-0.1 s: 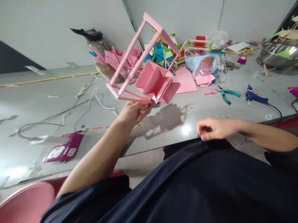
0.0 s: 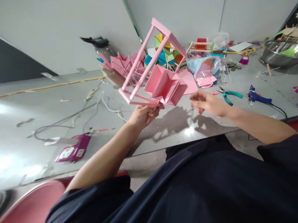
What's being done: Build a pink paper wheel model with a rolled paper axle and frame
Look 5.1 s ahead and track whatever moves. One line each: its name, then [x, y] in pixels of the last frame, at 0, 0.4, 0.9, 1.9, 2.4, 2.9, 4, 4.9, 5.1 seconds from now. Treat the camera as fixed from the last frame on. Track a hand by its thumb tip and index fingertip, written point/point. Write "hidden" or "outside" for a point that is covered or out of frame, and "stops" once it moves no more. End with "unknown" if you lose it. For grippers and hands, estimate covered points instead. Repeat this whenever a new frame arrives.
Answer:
pink paper wheel model with frame: [163, 82] [180, 76] [181, 80] [177, 75] [175, 74] [176, 76] [175, 76] [176, 78] [182, 82]
left hand: [158, 107]/[159, 110] [175, 102]/[175, 104] [176, 106]/[177, 103] [172, 102]/[173, 101] [171, 102]/[172, 100] [172, 102]/[173, 101] [172, 102]/[173, 101] [174, 104]/[174, 103] [176, 105]/[177, 106]
right hand: [186, 108]/[191, 104] [183, 90]/[190, 92] [185, 87]/[192, 92] [203, 71]/[195, 85] [201, 71]/[194, 87] [199, 72]/[193, 90] [203, 73]/[196, 96] [199, 78]/[198, 85] [202, 77]/[206, 71]

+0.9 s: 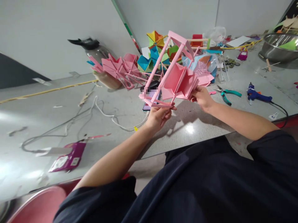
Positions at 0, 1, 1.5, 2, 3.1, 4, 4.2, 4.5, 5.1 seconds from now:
pink paper wheel model with frame: [177, 81] [172, 75] [170, 75] [171, 76] [170, 77] [171, 79] [178, 83] [186, 89] [186, 88]
left hand: [172, 109]/[173, 105] [168, 105]/[170, 103] [168, 105]/[169, 102] [168, 104]/[169, 103] [168, 105]/[169, 103] [170, 107]/[171, 105] [172, 107]/[174, 108] [177, 109]/[178, 114] [175, 111]/[176, 116]
right hand: [181, 88]/[189, 93] [199, 70]/[192, 86] [197, 71]/[191, 87] [195, 72]/[190, 90] [199, 73]/[193, 97] [196, 77]/[196, 85] [198, 76]/[203, 70] [200, 78]/[203, 59] [201, 78]/[204, 66]

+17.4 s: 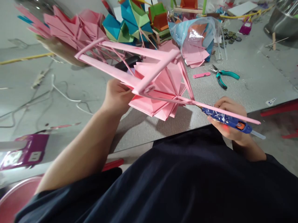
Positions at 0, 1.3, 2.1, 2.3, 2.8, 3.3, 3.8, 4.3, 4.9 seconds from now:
pink paper wheel model with frame: [156, 90] [154, 87] [156, 84] [157, 80] [153, 76] [152, 77] [157, 88] [157, 88] [158, 84]
blue hot glue gun: [226, 119] [225, 118] [261, 69] [259, 71] [259, 74] [259, 79] stops
left hand: [148, 89]/[138, 87] [147, 89]/[132, 87] [149, 88]/[143, 83] [148, 85]/[144, 80] [145, 81]/[141, 76] [151, 88]/[144, 84] [155, 93]/[147, 91] [156, 93]/[147, 88] [158, 92]/[148, 88]
right hand: [206, 117]/[219, 122] [208, 116]/[219, 121] [256, 81]/[259, 72] [258, 80]/[263, 68] [210, 88]/[211, 80] [185, 96]/[181, 82] [190, 100]/[188, 103] [191, 107]/[196, 105] [187, 107]/[194, 96]

